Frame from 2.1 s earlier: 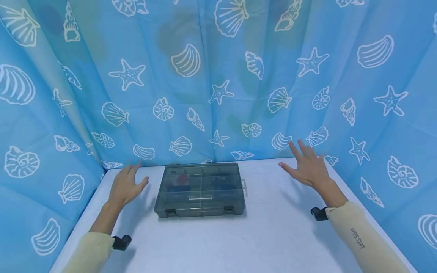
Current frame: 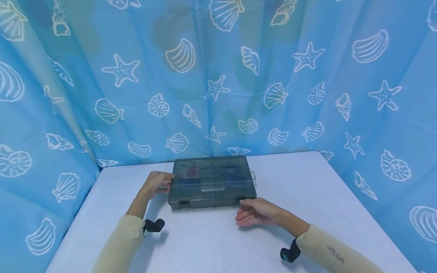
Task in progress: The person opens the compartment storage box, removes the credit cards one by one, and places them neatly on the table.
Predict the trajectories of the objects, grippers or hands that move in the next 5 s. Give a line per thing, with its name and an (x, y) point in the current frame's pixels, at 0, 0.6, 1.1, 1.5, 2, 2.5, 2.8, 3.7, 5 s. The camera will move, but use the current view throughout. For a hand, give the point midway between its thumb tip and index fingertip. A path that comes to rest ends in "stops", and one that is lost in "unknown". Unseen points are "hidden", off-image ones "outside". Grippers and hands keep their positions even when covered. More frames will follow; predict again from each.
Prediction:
gray translucent compartment storage box: (212, 182) (213, 176) stops
left hand: (178, 173) (179, 169) stops
right hand: (241, 204) (240, 191) (239, 187) (238, 191) (212, 202) (189, 195) (188, 192) (188, 195) (254, 160)

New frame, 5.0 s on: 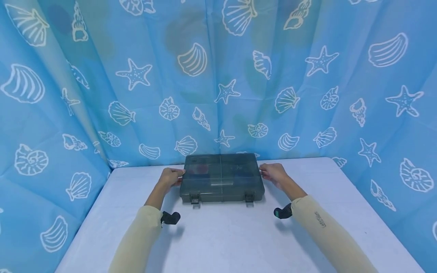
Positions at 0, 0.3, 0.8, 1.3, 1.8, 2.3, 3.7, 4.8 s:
gray translucent compartment storage box: (222, 178) (221, 185) (220, 188) (220, 188) (220, 188) (221, 187) (220, 180) (221, 181)
left hand: (189, 170) (187, 176) (185, 178) (182, 176) (183, 177) (180, 164) (182, 170) (186, 178)
right hand: (264, 165) (265, 171) (268, 173) (268, 176) (265, 176) (268, 162) (261, 169) (243, 161)

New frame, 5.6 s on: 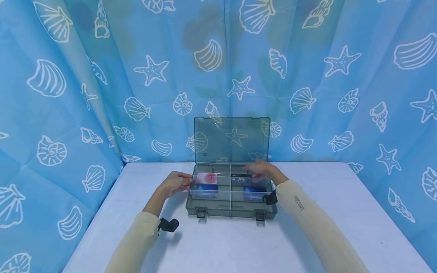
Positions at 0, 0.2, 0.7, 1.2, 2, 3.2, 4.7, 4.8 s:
black VIP card: (242, 179) (242, 178) (241, 175) (243, 172) (284, 169) (282, 181) stops
right hand: (252, 163) (251, 164) (250, 168) (252, 166) (295, 165) (293, 176) (283, 167) (276, 163)

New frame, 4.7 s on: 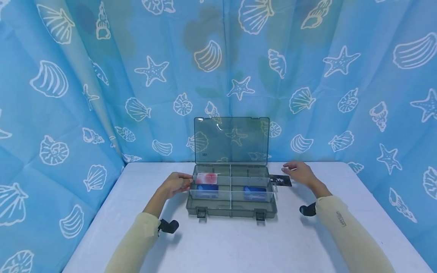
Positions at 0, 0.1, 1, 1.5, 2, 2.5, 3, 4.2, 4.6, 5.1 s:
blue credit card: (255, 193) (255, 193) (255, 193) (243, 192) (243, 192) (242, 192) (243, 191) (262, 172) (291, 167) (300, 178)
right hand: (283, 167) (276, 163) (256, 180) (252, 183) (255, 179) (252, 177) (254, 182) (272, 161) (301, 157) (310, 170)

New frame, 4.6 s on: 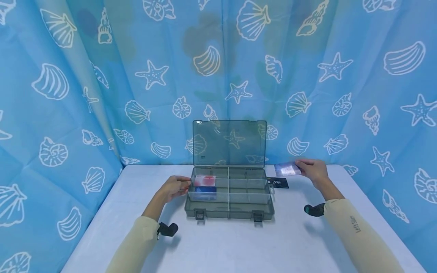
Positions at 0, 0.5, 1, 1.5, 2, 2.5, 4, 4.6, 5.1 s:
blue credit card: (287, 169) (297, 180) stops
right hand: (297, 159) (307, 172) (310, 175) (308, 177) (308, 178) (308, 177) (218, 178) (216, 177) (212, 178)

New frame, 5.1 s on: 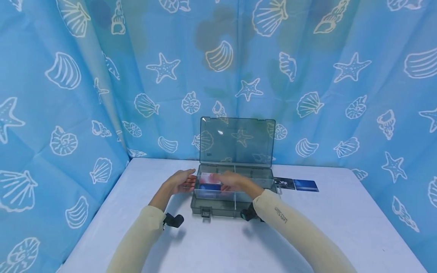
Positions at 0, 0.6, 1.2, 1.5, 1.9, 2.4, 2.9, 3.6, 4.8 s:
blue credit card: (210, 190) (207, 190) (207, 188) (207, 188) (207, 185) (210, 182) (230, 175) (276, 178) (290, 192)
right hand: (219, 175) (218, 174) (219, 182) (220, 181) (220, 180) (225, 177) (243, 172) (289, 175) (302, 191)

